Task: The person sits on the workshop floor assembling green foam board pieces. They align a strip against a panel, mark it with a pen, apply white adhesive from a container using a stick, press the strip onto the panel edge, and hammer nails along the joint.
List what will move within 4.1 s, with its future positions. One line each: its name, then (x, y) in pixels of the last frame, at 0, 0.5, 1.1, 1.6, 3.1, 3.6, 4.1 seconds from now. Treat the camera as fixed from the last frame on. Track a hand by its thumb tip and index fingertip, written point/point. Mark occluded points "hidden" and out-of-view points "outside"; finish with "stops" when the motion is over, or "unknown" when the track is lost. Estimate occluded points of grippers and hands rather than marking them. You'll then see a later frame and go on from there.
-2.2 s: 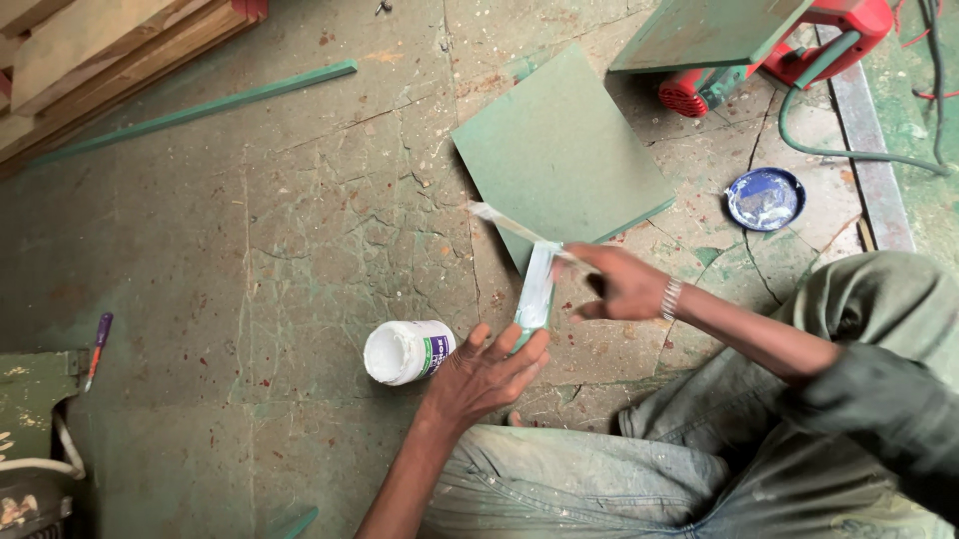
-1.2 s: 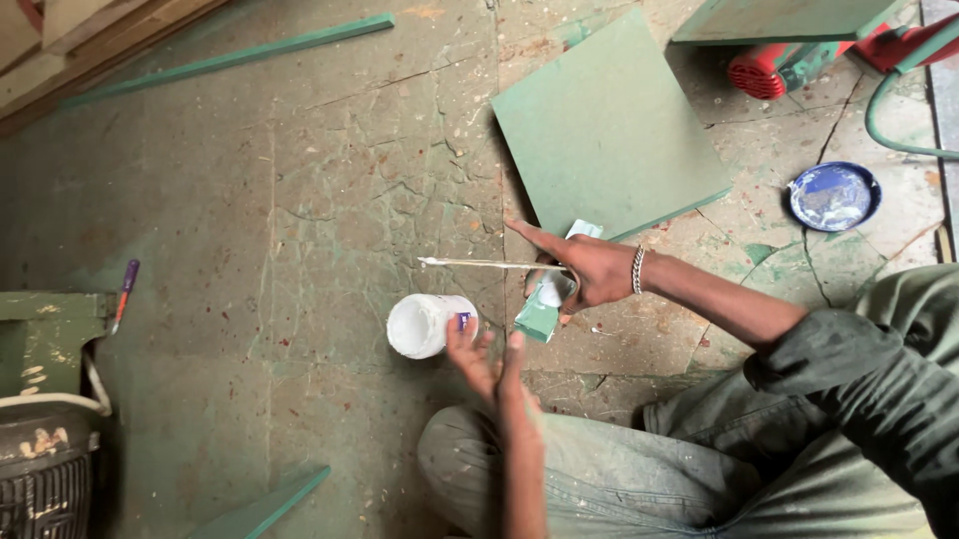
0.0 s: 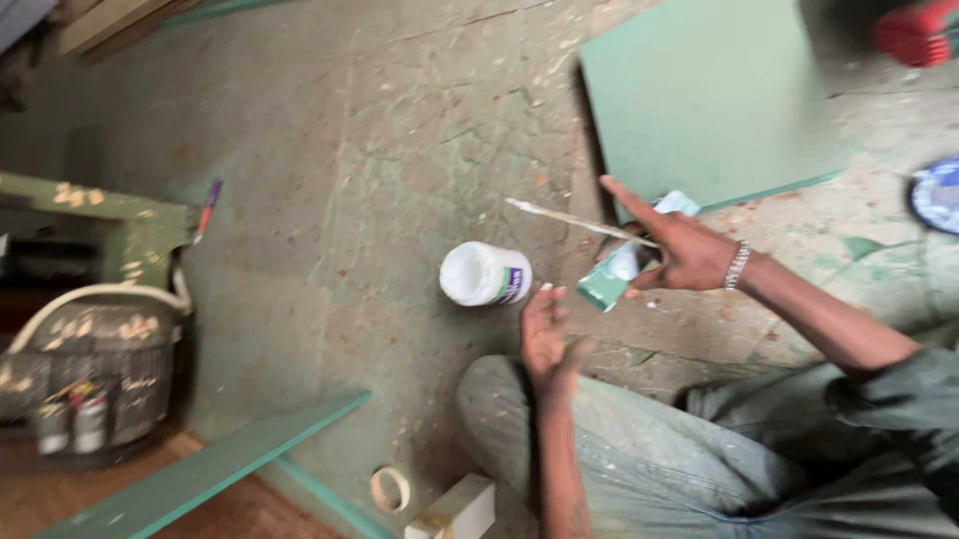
wooden glue stick: (577, 222) (590, 228) (712, 296) (708, 285) (653, 297) (695, 234) (728, 234)
left hand: (574, 355)/(545, 288) (613, 318)/(578, 298) (618, 317)/(583, 297) (628, 317)/(592, 295) (627, 318)/(593, 300) (615, 320)/(579, 302) (614, 319)/(581, 301)
right hand: (626, 298)/(607, 176) (643, 287)/(627, 184) (769, 355)/(733, 309) (756, 333)/(739, 289) (739, 351)/(687, 308) (747, 298)/(729, 263) (784, 289)/(758, 248)

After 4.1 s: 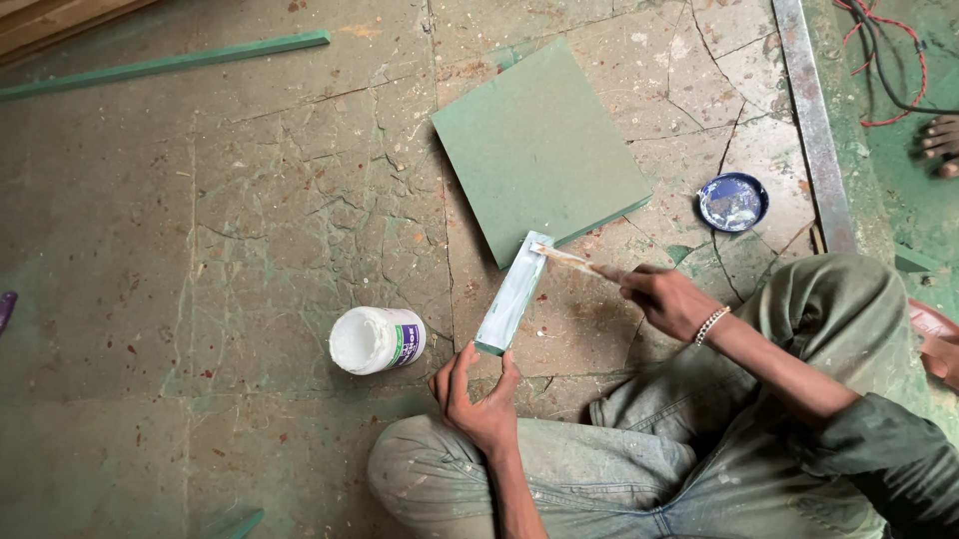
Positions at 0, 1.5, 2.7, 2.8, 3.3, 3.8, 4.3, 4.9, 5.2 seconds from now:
short green foam board strip: (514, 293) (520, 288) (519, 304) (530, 314) (511, 290) (571, 276) (604, 255) (612, 237) (616, 235)
wooden glue stick: (578, 262) (491, 348) (353, 320) stops
left hand: (505, 356)/(471, 346) (520, 352)/(483, 340) (464, 347)/(461, 349) (460, 345)/(462, 350) (437, 339)/(446, 347) (495, 312)/(501, 320) (535, 281)/(543, 302) (527, 252)/(552, 288) (552, 258)/(554, 299)
right hand: (630, 299)/(604, 270) (576, 374)/(533, 344) (581, 287)/(575, 283) (600, 271)/(590, 273) (598, 246)/(587, 251) (644, 229)/(642, 239) (677, 202)/(683, 214) (678, 182)/(689, 193) (675, 184)/(690, 196)

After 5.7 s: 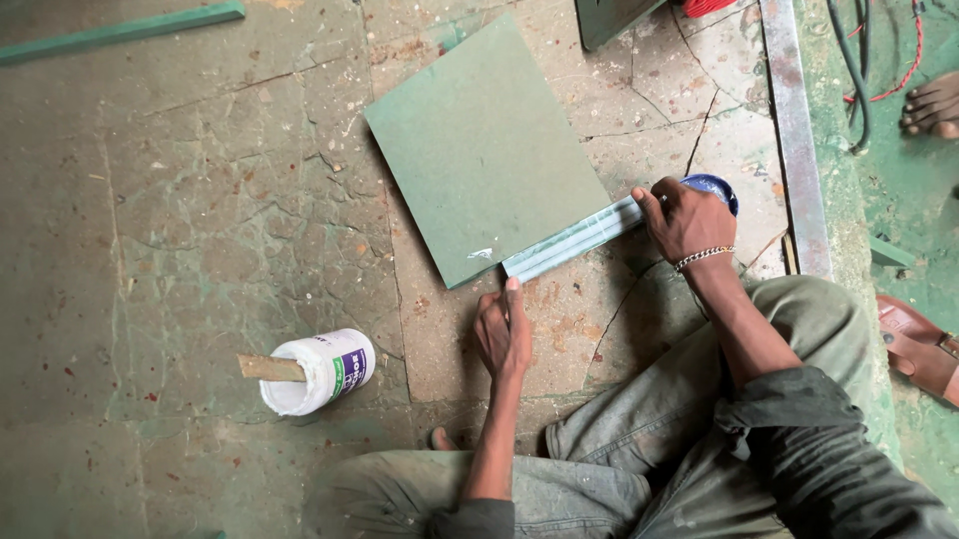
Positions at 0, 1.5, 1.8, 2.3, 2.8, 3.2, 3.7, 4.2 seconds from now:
short green foam board strip: (574, 240) (556, 252) (533, 250) (532, 251) (542, 248) stops
left hand: (509, 283)/(517, 306) (499, 306)/(492, 283) (466, 300)/(469, 274) (457, 281)/(425, 261) (466, 282)/(436, 266) (478, 276)/(443, 262) stops
right hand: (633, 191)/(656, 195) (626, 199)/(638, 221) (609, 214)/(612, 213) (598, 226)/(602, 202) (610, 222)/(618, 207) (613, 212)/(618, 194) (611, 210)/(615, 191) (611, 210)/(612, 187)

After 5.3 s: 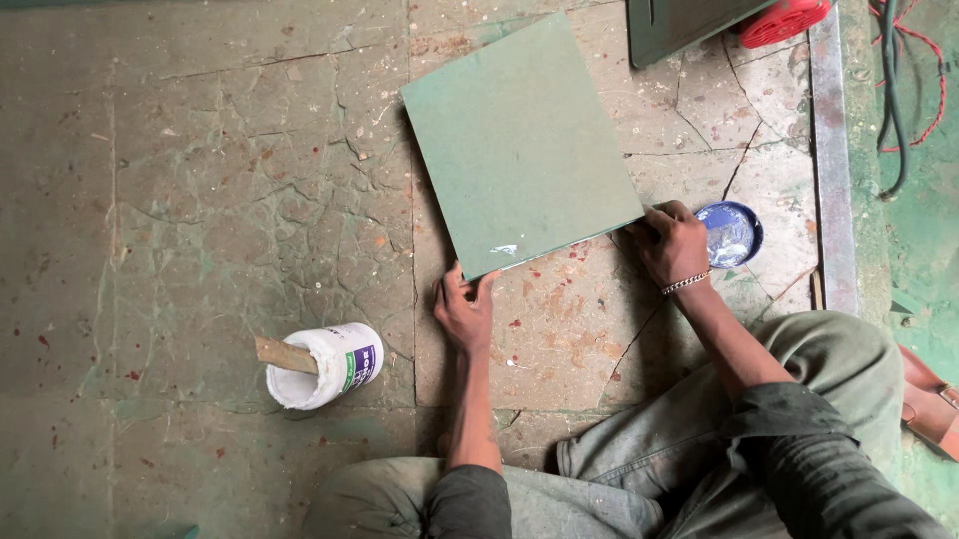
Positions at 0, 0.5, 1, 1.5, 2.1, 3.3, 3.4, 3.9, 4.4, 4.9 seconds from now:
left hand: (496, 271)/(461, 262) (521, 278)/(451, 255) (504, 277)/(448, 248) (501, 281)/(447, 246) (504, 281)/(448, 243) (488, 285)/(450, 243) (488, 285)/(450, 243) (485, 289)/(454, 245) (501, 281)/(454, 248) (499, 281)/(454, 253)
right hand: (637, 228)/(640, 207) (637, 225)/(640, 202) (635, 230)/(638, 190) (641, 231)/(631, 189) (643, 229)/(639, 198) (652, 229)/(642, 189) (652, 230)/(643, 190) (647, 227)/(654, 198) (644, 230)/(649, 190) (638, 229)/(645, 194)

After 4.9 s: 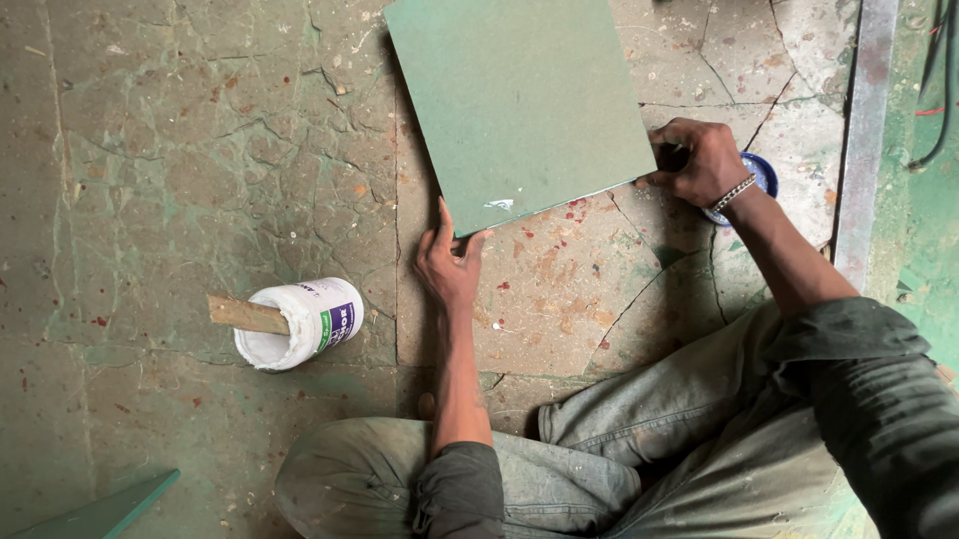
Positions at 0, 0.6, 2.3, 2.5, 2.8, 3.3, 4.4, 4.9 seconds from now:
short green foam board strip: (556, 207) (556, 205) (560, 242) stops
white taped nail box: hidden hidden outside outside (418, 438) (569, 241) (572, 228) (579, 225)
left hand: (489, 233)/(442, 200) (491, 231)/(441, 200) outside outside (403, 483)/(372, 462) (479, 244)/(497, 230) (480, 254)/(485, 240) (508, 237)/(513, 217)

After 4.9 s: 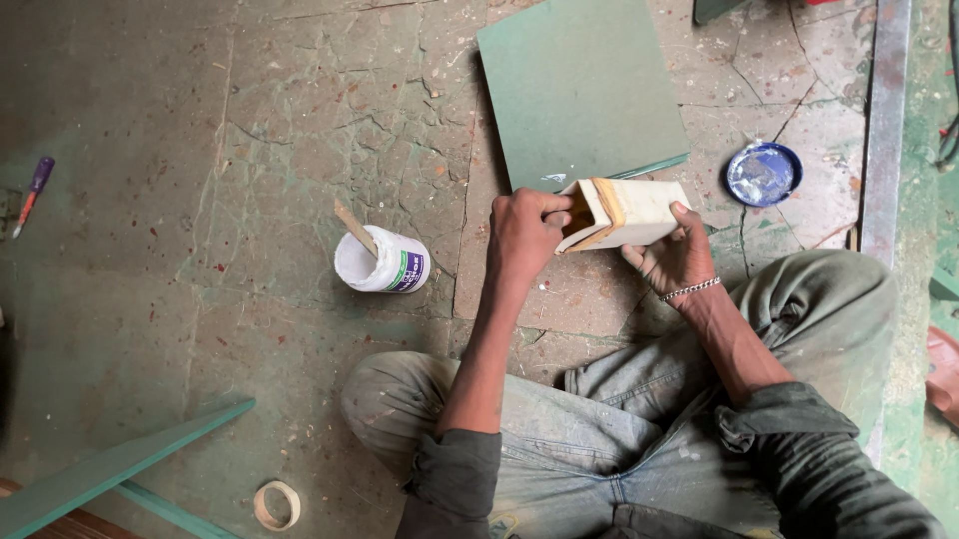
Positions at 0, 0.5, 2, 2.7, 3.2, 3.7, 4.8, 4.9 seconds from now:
white taped nail box: (623, 213) (648, 202) (542, 218) (351, 487) (332, 510) hidden hidden hidden
wooden-handled hammer: hidden hidden hidden hidden hidden outside (626, 303) (623, 305)
left hand: (562, 211)/(567, 195) (580, 210)/(582, 196) (554, 264)/(497, 191) (483, 409)/(441, 382) (436, 441)/(418, 415) (524, 244)/(527, 242) (516, 237)/(515, 229) (525, 226)/(525, 215)
right hand: (679, 204)/(644, 203) (719, 197)/(683, 205) (610, 207)/(553, 220) outside/(821, 535) outside/(862, 525) (888, 480)/(925, 450) (618, 314)/(615, 286) (621, 312)/(614, 294)

